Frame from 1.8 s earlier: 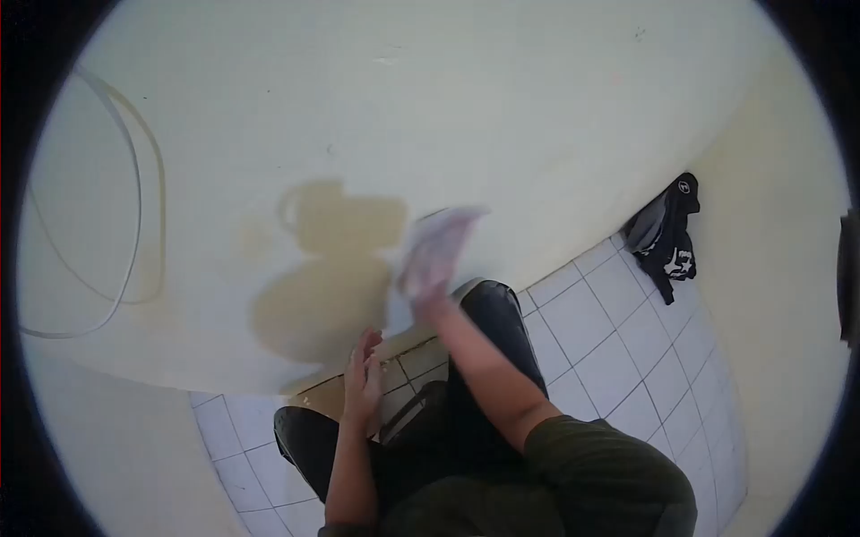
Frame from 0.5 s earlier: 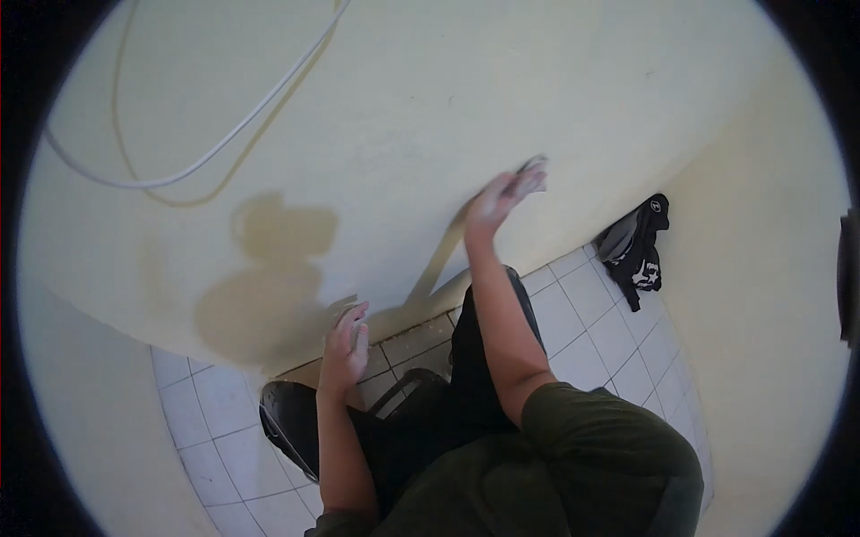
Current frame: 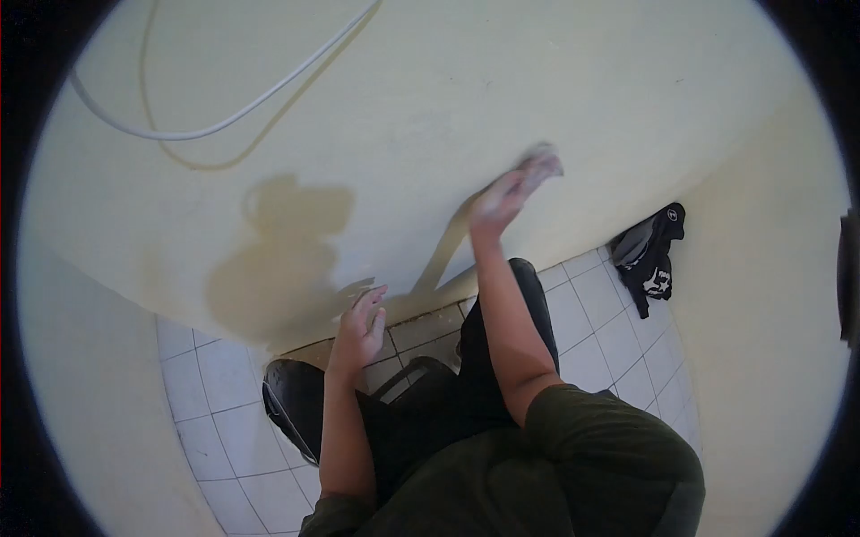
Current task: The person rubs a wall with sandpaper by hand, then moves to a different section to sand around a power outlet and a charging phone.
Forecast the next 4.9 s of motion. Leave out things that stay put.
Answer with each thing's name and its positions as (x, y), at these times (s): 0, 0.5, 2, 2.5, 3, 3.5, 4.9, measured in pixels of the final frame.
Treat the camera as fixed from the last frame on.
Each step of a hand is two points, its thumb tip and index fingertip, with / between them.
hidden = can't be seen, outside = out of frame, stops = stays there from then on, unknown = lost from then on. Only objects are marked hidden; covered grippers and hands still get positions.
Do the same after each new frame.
folded sheet of sandpaper: (540, 164) (531, 125) (466, 165) (542, 181) (529, 160) (503, 169) (461, 215)
left hand: (381, 312)/(383, 289) (392, 315)/(386, 279) (380, 310)/(369, 272) (374, 309)/(366, 272) (403, 308)/(393, 272) (419, 303)/(416, 271) (406, 306)/(408, 277)
right hand: (507, 171)/(540, 147) (470, 134)/(519, 100) (440, 198)/(437, 163) (507, 181)/(537, 167) (490, 184)/(516, 155) (499, 190)/(507, 157) (437, 248)/(445, 209)

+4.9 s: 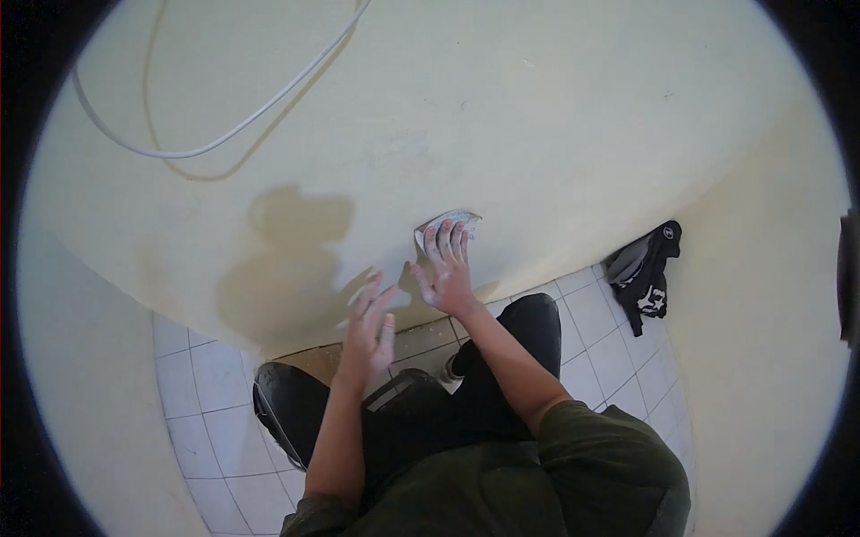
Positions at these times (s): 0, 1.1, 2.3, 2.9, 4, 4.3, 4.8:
folded sheet of sandpaper: (446, 231) (434, 233) (373, 250) (374, 237) (386, 203) (413, 201) (416, 215)
left hand: (388, 316)/(392, 289) (439, 237)/(436, 209) (379, 263)/(384, 234) (397, 249)/(381, 222) (364, 210)/(363, 173) (401, 237)/(428, 205) (395, 234)/(418, 214)
right hand: (422, 262)/(431, 225) (518, 244)/(530, 219) (485, 246)/(492, 218) unknown

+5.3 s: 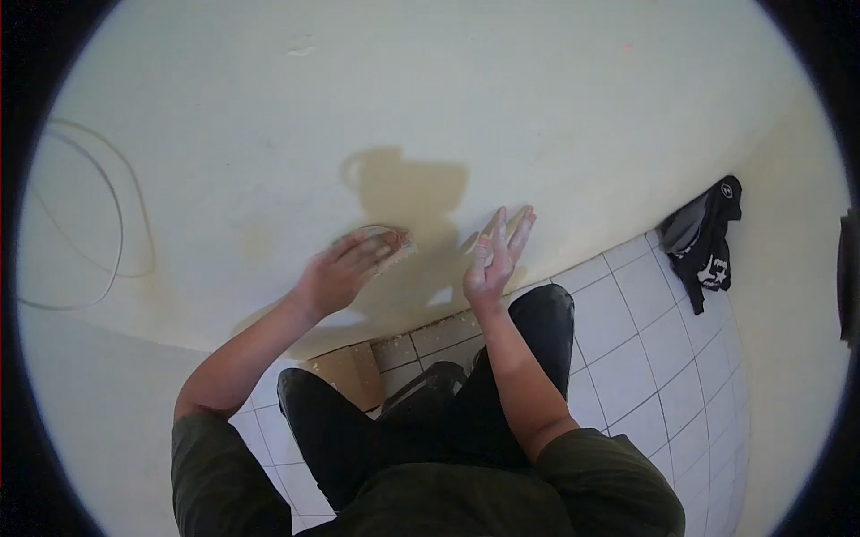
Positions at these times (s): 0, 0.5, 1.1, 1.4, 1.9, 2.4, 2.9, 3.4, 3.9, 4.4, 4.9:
folded sheet of sandpaper: (380, 247) (406, 214) (371, 97) (446, 229) (469, 144) (437, 53) (471, 179) (473, 175) (503, 154) (451, 223) (388, 273)
left hand: (357, 267)/(385, 241) (386, 237)/(408, 205) (359, 139)/(387, 75) (429, 255)/(452, 234) (448, 176)/(478, 148) (427, 93)/(464, 48) (451, 200)/(473, 176) (460, 196)/(482, 176) (481, 176)/(509, 154) (424, 213)/(436, 210) (346, 267)/(351, 251)
right hand: (485, 238)/(504, 208) (495, 229)/(529, 209) (498, 221)/(530, 203) (500, 217)/(531, 198) (502, 209)/(532, 193) (503, 204)/(533, 189) (508, 199)/(535, 186) (444, 211)/(472, 183) (508, 201)/(544, 200) (455, 216)/(483, 174) (381, 287)/(365, 258)

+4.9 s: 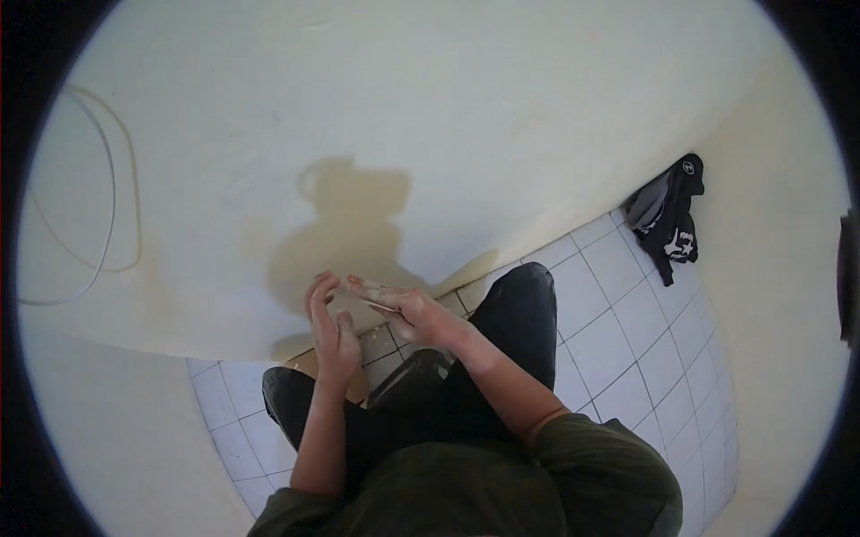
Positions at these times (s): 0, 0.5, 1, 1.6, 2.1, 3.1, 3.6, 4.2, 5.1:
folded sheet of sandpaper: (380, 303) (428, 202) (356, 251) (457, 189) (439, 157) (285, 153) (403, 97) (330, 260) (318, 299)
left hand: (337, 300)/(341, 283) (358, 334)/(355, 315) (350, 328)/(352, 311) (343, 328)/(344, 312) (341, 334)/(343, 317) (337, 332)/(340, 317) (324, 335)/(324, 317) (321, 332)/(318, 312) (300, 336)/(293, 318)
right hand: (374, 318)/(356, 289) (409, 227)/(404, 193) (365, 258)/(360, 232) (428, 209)/(453, 180) (396, 177)/(425, 138) (307, 187)/(260, 174) (344, 136)/(346, 87) (340, 275)/(316, 264) (335, 302)/(307, 295)

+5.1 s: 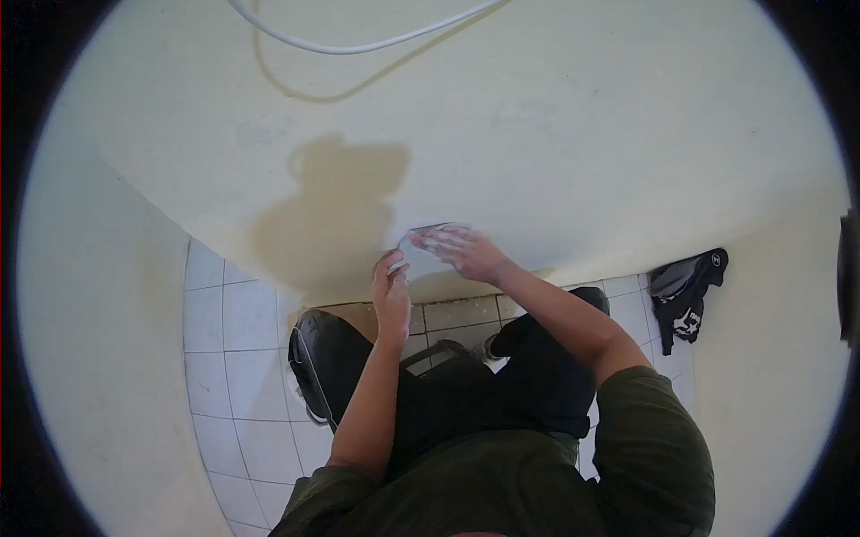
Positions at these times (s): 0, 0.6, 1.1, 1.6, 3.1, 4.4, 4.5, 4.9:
folded sheet of sandpaper: (434, 246) (497, 190) (477, 199) (435, 228) (500, 228) (581, 221) (527, 218) (594, 224)
left hand: (402, 275)/(401, 254) (385, 277)/(373, 258) (389, 278)/(379, 257) (395, 274)/(390, 255) (408, 285)/(402, 260) (394, 286)/(387, 262) stops
right hand: (448, 254)/(426, 237) (474, 211)/(472, 181) (460, 221)/(452, 202) (431, 254)/(415, 237) (464, 227)/(505, 213) (560, 204)/(593, 214) (487, 215)/(539, 209) (578, 216)/(599, 219)

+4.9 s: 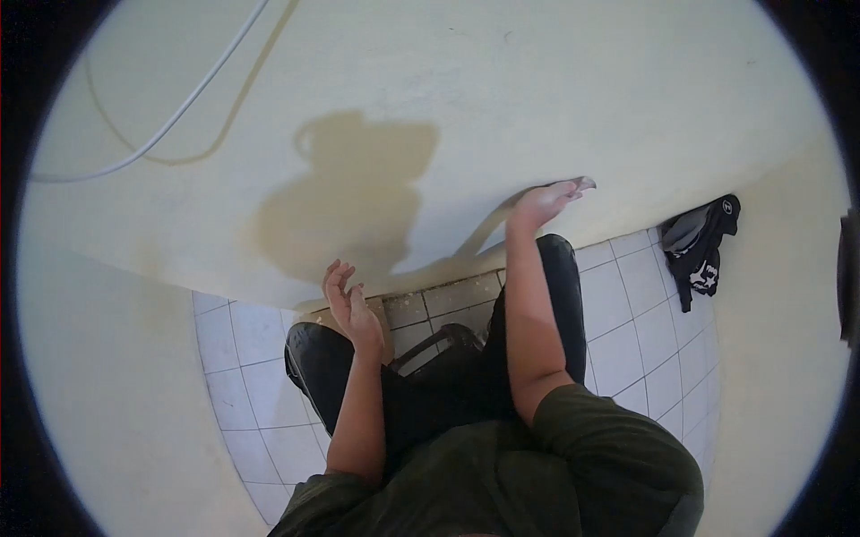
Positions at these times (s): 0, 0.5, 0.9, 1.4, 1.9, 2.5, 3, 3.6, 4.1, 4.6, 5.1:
folded sheet of sandpaper: (575, 187) (550, 194) (492, 204) (493, 212) (509, 205) (536, 195) (539, 193) (538, 196) (470, 186) (532, 108) (545, 134)
left hand: (358, 291)/(345, 265) (362, 292)/(350, 267) (377, 285)/(373, 260) (407, 284)/(408, 259) (420, 284)/(426, 261) (420, 284)/(422, 263) (421, 284)/(421, 264) (416, 288)/(416, 265) (396, 280)/(398, 258) (371, 280)/(372, 259) (375, 282)/(374, 263)
right hand: (554, 180)/(582, 179) (539, 177)/(565, 188) (471, 193)/(515, 193) (466, 207)/(506, 195) (475, 203)/(513, 187) (503, 191)/(538, 177) (506, 188)/(541, 179) (511, 195)/(544, 185) (434, 212)/(458, 174) (486, 146)/(495, 101) (500, 142)/(546, 104)

